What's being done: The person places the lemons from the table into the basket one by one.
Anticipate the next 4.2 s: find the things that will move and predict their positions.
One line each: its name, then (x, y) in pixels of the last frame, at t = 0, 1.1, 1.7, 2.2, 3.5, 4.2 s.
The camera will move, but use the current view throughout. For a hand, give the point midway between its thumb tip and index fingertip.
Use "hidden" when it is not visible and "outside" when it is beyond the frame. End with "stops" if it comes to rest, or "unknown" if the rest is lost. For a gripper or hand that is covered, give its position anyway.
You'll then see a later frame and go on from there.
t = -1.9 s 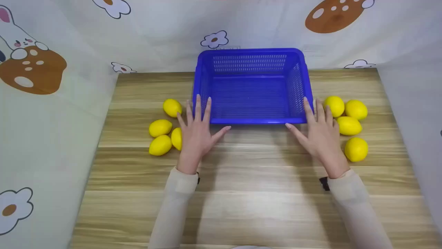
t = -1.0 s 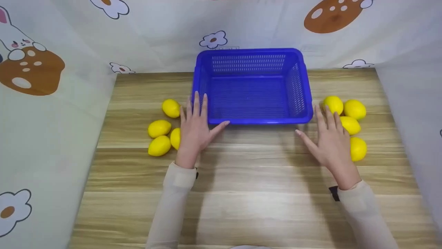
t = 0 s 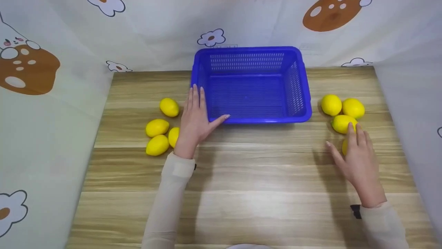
right hand: (338, 135) (354, 142) (350, 144) (349, 146) (348, 145) (342, 141)

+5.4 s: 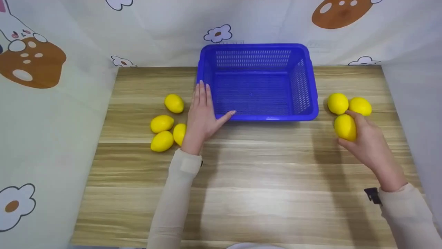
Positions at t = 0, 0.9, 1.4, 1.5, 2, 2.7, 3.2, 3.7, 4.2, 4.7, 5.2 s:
yellow lemon: (345, 128) (341, 118) (337, 112) (336, 110) (331, 103) (324, 94) (321, 89) (316, 85) (313, 80) (310, 74) (307, 71)
right hand: (340, 128) (333, 118) (329, 113) (328, 112) (323, 105) (316, 96) (314, 91) (308, 86) (305, 81) (303, 76) (300, 72)

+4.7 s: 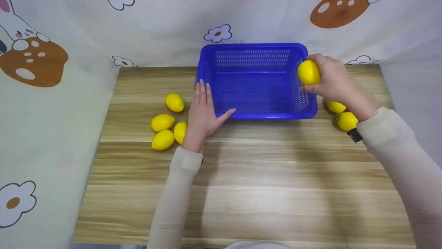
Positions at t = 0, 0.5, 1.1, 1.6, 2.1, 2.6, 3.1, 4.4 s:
yellow lemon: (309, 73) (306, 69) (297, 79) (269, 72) stops
right hand: (302, 75) (299, 71) (298, 68) (299, 68) (302, 74) (304, 81) (308, 87) (320, 101)

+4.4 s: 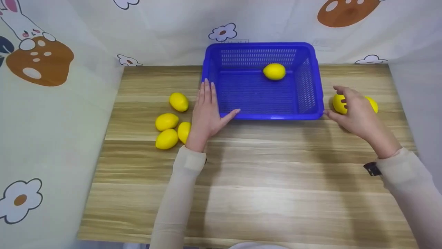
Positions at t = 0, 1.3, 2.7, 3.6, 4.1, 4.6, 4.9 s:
right hand: (327, 102) (330, 115) (354, 124) (357, 122) (355, 120) stops

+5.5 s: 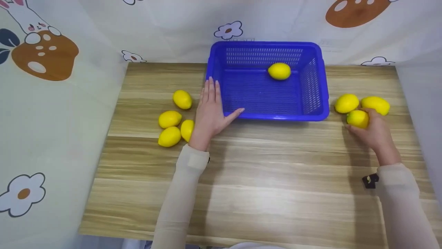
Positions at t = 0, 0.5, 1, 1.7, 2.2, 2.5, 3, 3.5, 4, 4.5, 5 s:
yellow lemon with green tip: (358, 120) (355, 121) (356, 121) (359, 125) (362, 124) (364, 124) (365, 122) (366, 120) (366, 117) (365, 114) (364, 111)

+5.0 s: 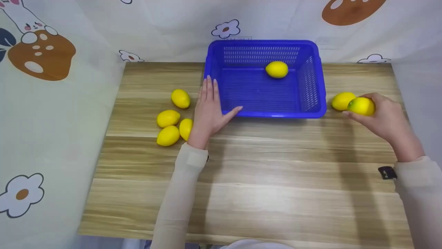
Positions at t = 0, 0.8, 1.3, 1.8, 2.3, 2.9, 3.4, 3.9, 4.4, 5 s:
yellow lemon with green tip: (361, 107) (356, 102) (351, 99) (348, 96) (343, 93) (338, 89) (334, 86) (328, 82) (323, 78) (323, 73)
right hand: (351, 108) (345, 103) (339, 99) (335, 97) (332, 94) (326, 89) (322, 87) (316, 84) (312, 81) (312, 76)

